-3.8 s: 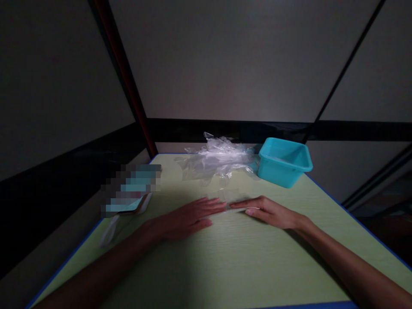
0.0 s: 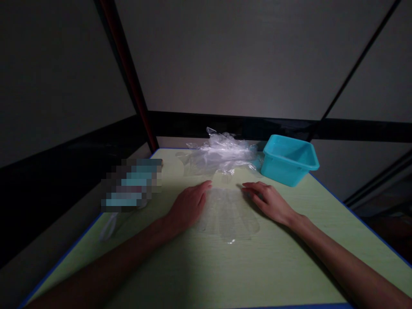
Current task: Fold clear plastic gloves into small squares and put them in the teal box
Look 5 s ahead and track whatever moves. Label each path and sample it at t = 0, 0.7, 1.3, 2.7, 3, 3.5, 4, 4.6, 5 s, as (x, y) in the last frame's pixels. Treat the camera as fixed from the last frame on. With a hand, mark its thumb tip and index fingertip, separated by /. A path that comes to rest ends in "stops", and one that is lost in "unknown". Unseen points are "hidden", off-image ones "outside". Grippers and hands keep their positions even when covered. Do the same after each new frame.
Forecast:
left hand: (205, 194)/(212, 185) (209, 200)/(214, 188) (215, 217)/(228, 216) (222, 205)/(226, 191) (223, 212)/(224, 193) (223, 218)/(230, 198) (226, 251)/(240, 223) (211, 206)/(217, 192) (205, 199)/(210, 187)
right hand: (252, 194)/(242, 187) (252, 196)/(240, 187) (253, 196)/(241, 184) (233, 208)/(225, 190) unknown

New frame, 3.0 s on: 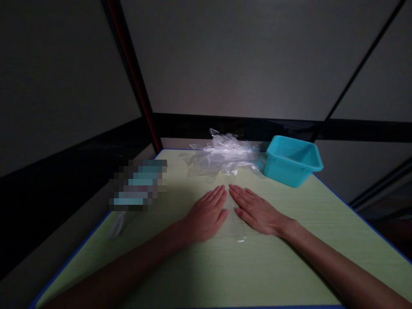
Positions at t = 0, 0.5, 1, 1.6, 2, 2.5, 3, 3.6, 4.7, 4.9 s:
left hand: (226, 212)/(227, 194) (226, 218)/(234, 199) (230, 250)/(243, 223) (215, 206)/(221, 193) (209, 199)/(214, 188) (208, 197)/(212, 184) (209, 197)/(214, 188) (206, 189)/(208, 180) (203, 187)/(205, 181) (202, 187)/(205, 180)

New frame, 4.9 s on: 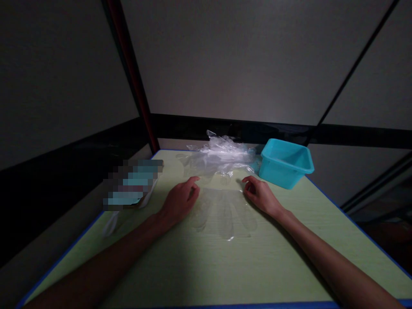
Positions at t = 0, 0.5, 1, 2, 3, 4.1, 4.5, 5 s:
clear plastic glove: (224, 211) (226, 216) (231, 222) (224, 218) stops
left hand: (198, 188)/(200, 181) (197, 188)/(200, 181) (206, 211)/(211, 186) (202, 198)/(198, 177) (204, 188)/(203, 179) (206, 199)/(205, 183) (198, 196)/(206, 185) (222, 213)/(225, 193)
right hand: (247, 192)/(241, 184) (254, 203)/(247, 201) (262, 213)/(258, 212) (247, 209)/(241, 196) (238, 213)/(231, 184) (227, 226)/(226, 193) unknown

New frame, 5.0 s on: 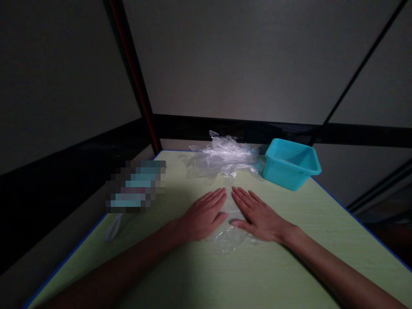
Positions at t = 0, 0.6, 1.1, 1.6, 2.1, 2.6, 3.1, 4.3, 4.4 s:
left hand: (226, 215)/(228, 195) (207, 189)/(219, 184) (214, 183)/(239, 198) (213, 183)/(236, 202) (219, 190)/(238, 208) (220, 192)/(237, 208) (222, 193)/(238, 208) (220, 192)/(235, 206) (219, 192)/(234, 206)
right hand: (233, 226)/(231, 194) (245, 208)/(234, 195) (252, 207)/(252, 212) (266, 241)/(275, 246) (266, 239)/(276, 247) (268, 239)/(277, 247) (263, 235)/(272, 244) (256, 227)/(243, 219) (256, 227)/(243, 219)

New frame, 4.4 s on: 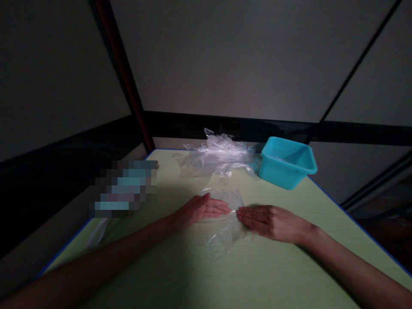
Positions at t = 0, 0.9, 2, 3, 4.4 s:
clear plastic glove: (224, 219) (223, 203) (221, 202) (219, 201) (218, 201)
left hand: (211, 193)/(228, 207) (208, 185)/(225, 206) (210, 191)/(223, 201) (209, 190)/(222, 199) (201, 193)/(205, 181)
right hand: (250, 228)/(238, 220) (241, 199)/(249, 210) (246, 183)/(245, 184) unknown

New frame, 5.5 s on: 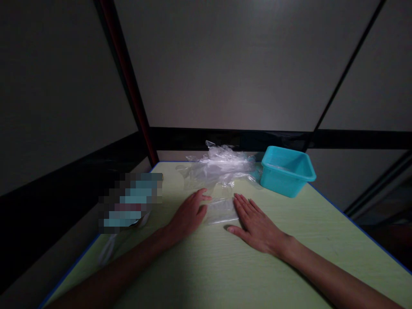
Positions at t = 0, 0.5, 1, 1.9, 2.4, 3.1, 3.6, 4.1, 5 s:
left hand: (207, 206)/(211, 197) (206, 206)/(211, 194) (203, 205)/(208, 191) (243, 221)/(232, 199) (227, 226)/(217, 204) (220, 230)/(217, 200) (211, 226)/(216, 200) (199, 222)/(209, 199) (244, 274)/(250, 231)

